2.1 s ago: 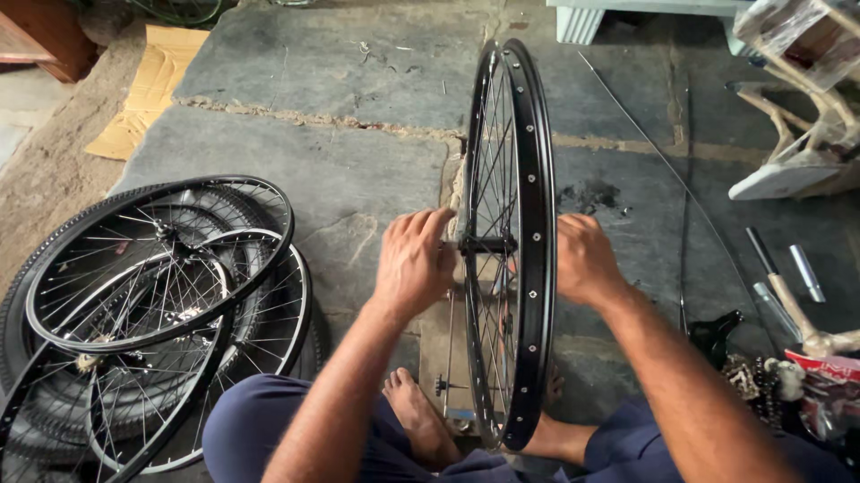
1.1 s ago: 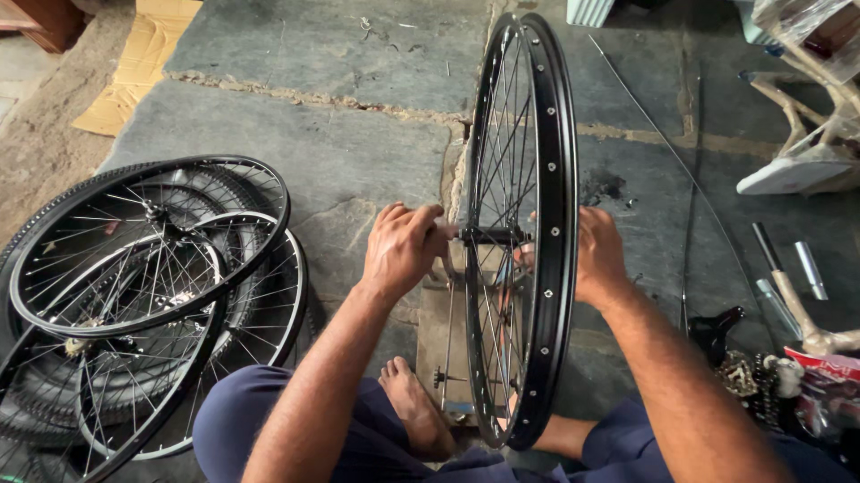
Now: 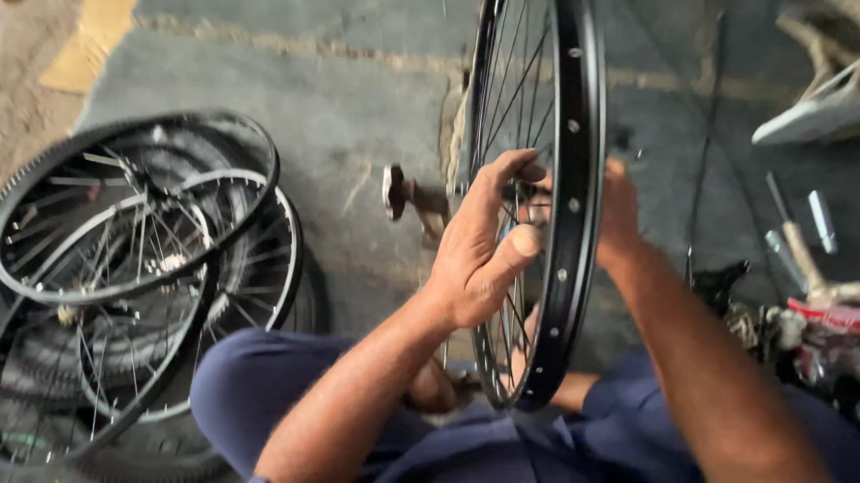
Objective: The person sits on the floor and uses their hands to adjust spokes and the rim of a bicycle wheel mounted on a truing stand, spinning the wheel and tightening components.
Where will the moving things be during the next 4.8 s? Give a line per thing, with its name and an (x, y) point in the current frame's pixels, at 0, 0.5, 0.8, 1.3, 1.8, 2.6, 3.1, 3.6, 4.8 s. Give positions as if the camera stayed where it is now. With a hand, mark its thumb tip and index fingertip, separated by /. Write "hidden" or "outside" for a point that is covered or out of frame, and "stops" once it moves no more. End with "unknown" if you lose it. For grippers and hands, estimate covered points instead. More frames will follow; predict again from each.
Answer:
left hand: (524, 247)/(522, 174) (447, 350)/(458, 345) (486, 404)/(480, 370) (479, 396)/(480, 366) (472, 397)/(478, 370) (449, 358)/(446, 341) (443, 354)/(438, 340) (440, 264)/(438, 228) (474, 408)/(475, 373)
right hand: (527, 207)/(537, 178) (541, 192)/(546, 173) (535, 193)/(537, 176) (540, 193)/(540, 175) (538, 198)/(540, 178) (531, 298)/(535, 287) (573, 273)/(582, 268) (517, 220)/(515, 192) (537, 201)/(532, 181)

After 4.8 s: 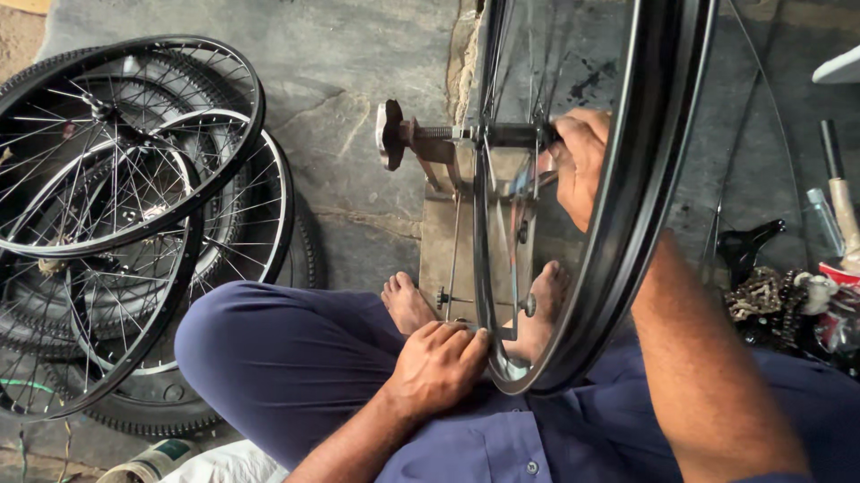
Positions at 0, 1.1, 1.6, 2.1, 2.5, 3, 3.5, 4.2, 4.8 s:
black spoked bicycle wheel: (562, 154) (555, 157) (571, 160) (576, 162) (576, 159) (574, 143) (568, 136) (540, 132) (535, 141)
round metal spoke wrench: hidden hidden hidden hidden hidden hidden hidden (544, 278) (528, 284)
left hand: (484, 365)/(487, 331) (478, 350)/(482, 326) (528, 421)/(528, 291) (497, 403)/(484, 335) (498, 371)/(499, 342) (475, 328)/(480, 288) (512, 275)/(499, 240) (505, 257)/(504, 245) (511, 260)/(510, 246)
right hand: (564, 147)/(561, 123) (564, 157)/(566, 136) (519, 313)/(521, 284) (540, 293)/(534, 288) (553, 282)/(535, 293) (526, 317)/(516, 318) (487, 341)/(476, 333) (540, 283)/(530, 263) (535, 280)/(526, 264)

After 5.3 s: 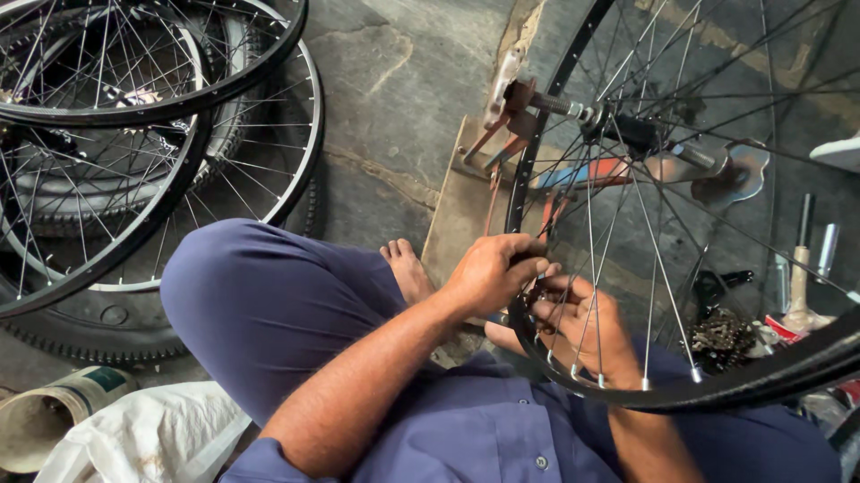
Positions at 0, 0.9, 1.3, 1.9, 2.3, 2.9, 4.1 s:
black spoked bicycle wheel: (650, 158) (656, 138) (660, 141) (643, 142) (647, 142) (675, 130) (672, 145)
round metal spoke wrench: (536, 291) (533, 280) (550, 320) (530, 296) (537, 300) (555, 320) (566, 339)
left hand: (542, 265)/(541, 248) (547, 297)/(525, 271) (550, 338)/(568, 323) (540, 318)/(541, 281) (544, 318)/(532, 294) (554, 334)/(569, 318) (549, 344)/(584, 314)
right hand: (540, 304)/(537, 283) (529, 336)/(536, 327) (550, 362)/(559, 350) (555, 369)/(565, 358) (543, 361)/(555, 345) (565, 369)/(575, 355) (567, 388)/(580, 360)

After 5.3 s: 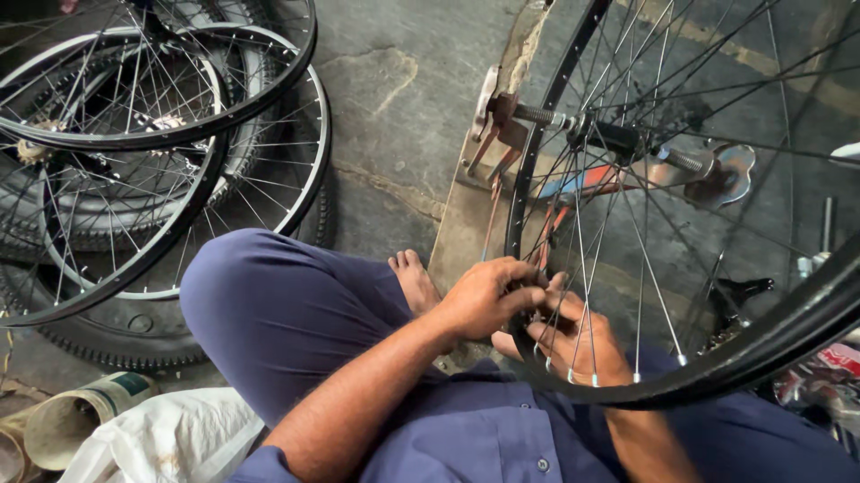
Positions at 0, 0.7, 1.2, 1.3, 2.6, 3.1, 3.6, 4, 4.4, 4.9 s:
black spoked bicycle wheel: (645, 161) (654, 146) (656, 150) (655, 153) (641, 163) (651, 163) (642, 163) (639, 159) (647, 161) (626, 179)
round metal spoke wrench: (535, 314) (540, 335) (553, 345) (551, 349) (537, 339) (551, 311) (523, 314) (536, 319) (541, 338) hidden
left hand: (539, 301)/(539, 283) (531, 337)/(538, 328) (543, 344)/(556, 329) (539, 343)/(551, 332) (542, 356)/(555, 325) (530, 278)/(531, 262) (531, 297)/(531, 279) (533, 329)/(528, 304) (537, 343)/(556, 321) (533, 331)/(510, 301)
right hand: (539, 330)/(536, 298) (544, 379)/(557, 372) (549, 387)/(556, 374) (549, 391)/(556, 376) (541, 367)/(549, 350) (545, 320)/(533, 301) (526, 331)/(535, 303) (542, 343)/(547, 333) (546, 385)/(552, 361) (521, 377)/(527, 349)

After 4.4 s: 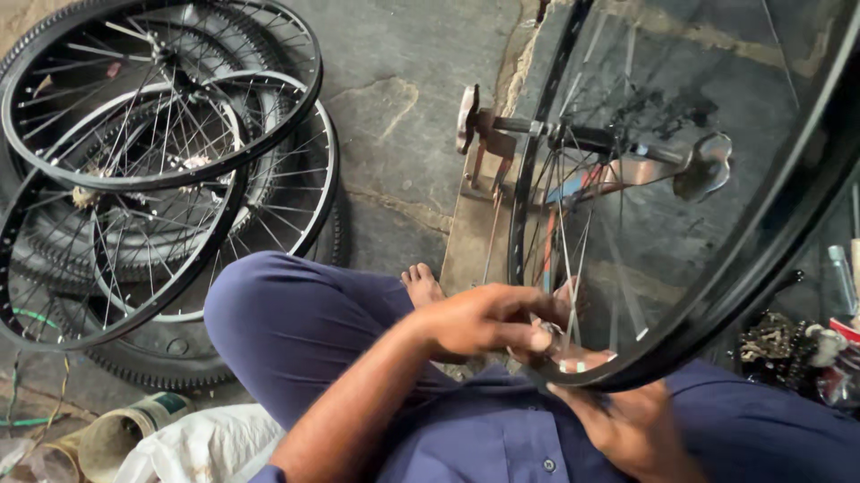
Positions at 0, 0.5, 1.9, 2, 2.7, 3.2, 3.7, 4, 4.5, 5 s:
black spoked bicycle wheel: (632, 158) (619, 178) (621, 191) (623, 189) (639, 199) (637, 199) (637, 198) (635, 198) (638, 197) (632, 189)
round metal spoke wrench: (550, 337) hidden (590, 293) (588, 287) hidden hidden (563, 346) (564, 337) (566, 322) (568, 307)
left hand: (545, 342)/(563, 319) (545, 334)/(520, 306) (506, 367)/(521, 336) (498, 366)/(510, 333) (506, 376)/(519, 342) (505, 374)/(520, 340) (509, 378)/(519, 341) (514, 382)/(522, 342) stops
right hand: (559, 383)/(563, 359) (537, 380)/(540, 351) (582, 299)/(593, 275) (583, 297)/(587, 277) (558, 311)/(542, 313) (554, 322)/(547, 311) (544, 333)/(546, 314) (541, 358)/(546, 324) (570, 314)/(555, 306) (568, 302)/(560, 291)

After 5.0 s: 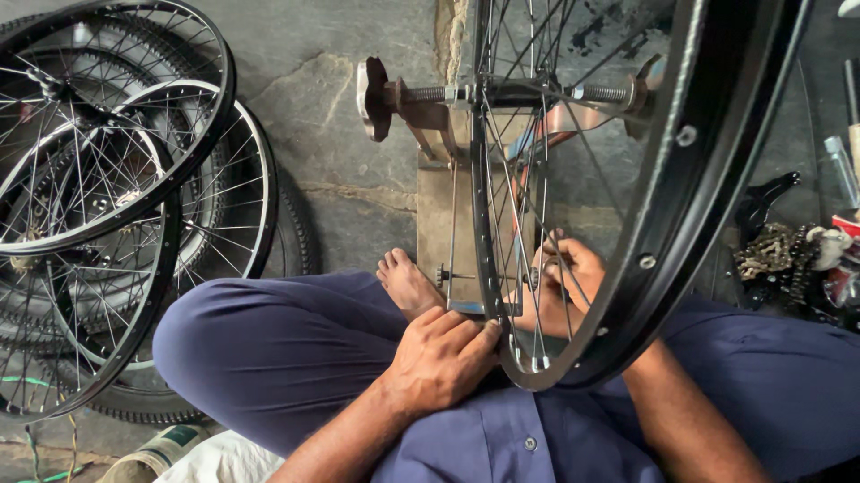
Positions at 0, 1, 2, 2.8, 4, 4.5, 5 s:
black spoked bicycle wheel: (580, 134) (568, 101) (558, 92) (554, 96) (566, 93) stops
round metal spoke wrench: (548, 266) (514, 268) (507, 293) hidden (514, 295) (516, 267) (521, 285)
left hand: (499, 365)/(498, 324) (503, 246)/(483, 205) (531, 307)/(524, 289) (516, 269)/(492, 260) (503, 287)/(498, 255) (499, 255)/(497, 238) (506, 276)/(514, 254)
right hand: (546, 261)/(538, 251) (513, 272)/(505, 254) (535, 342)/(535, 331) (522, 340)/(527, 333) (529, 310)/(515, 275) (529, 293)/(522, 259) (528, 291)/(518, 268)

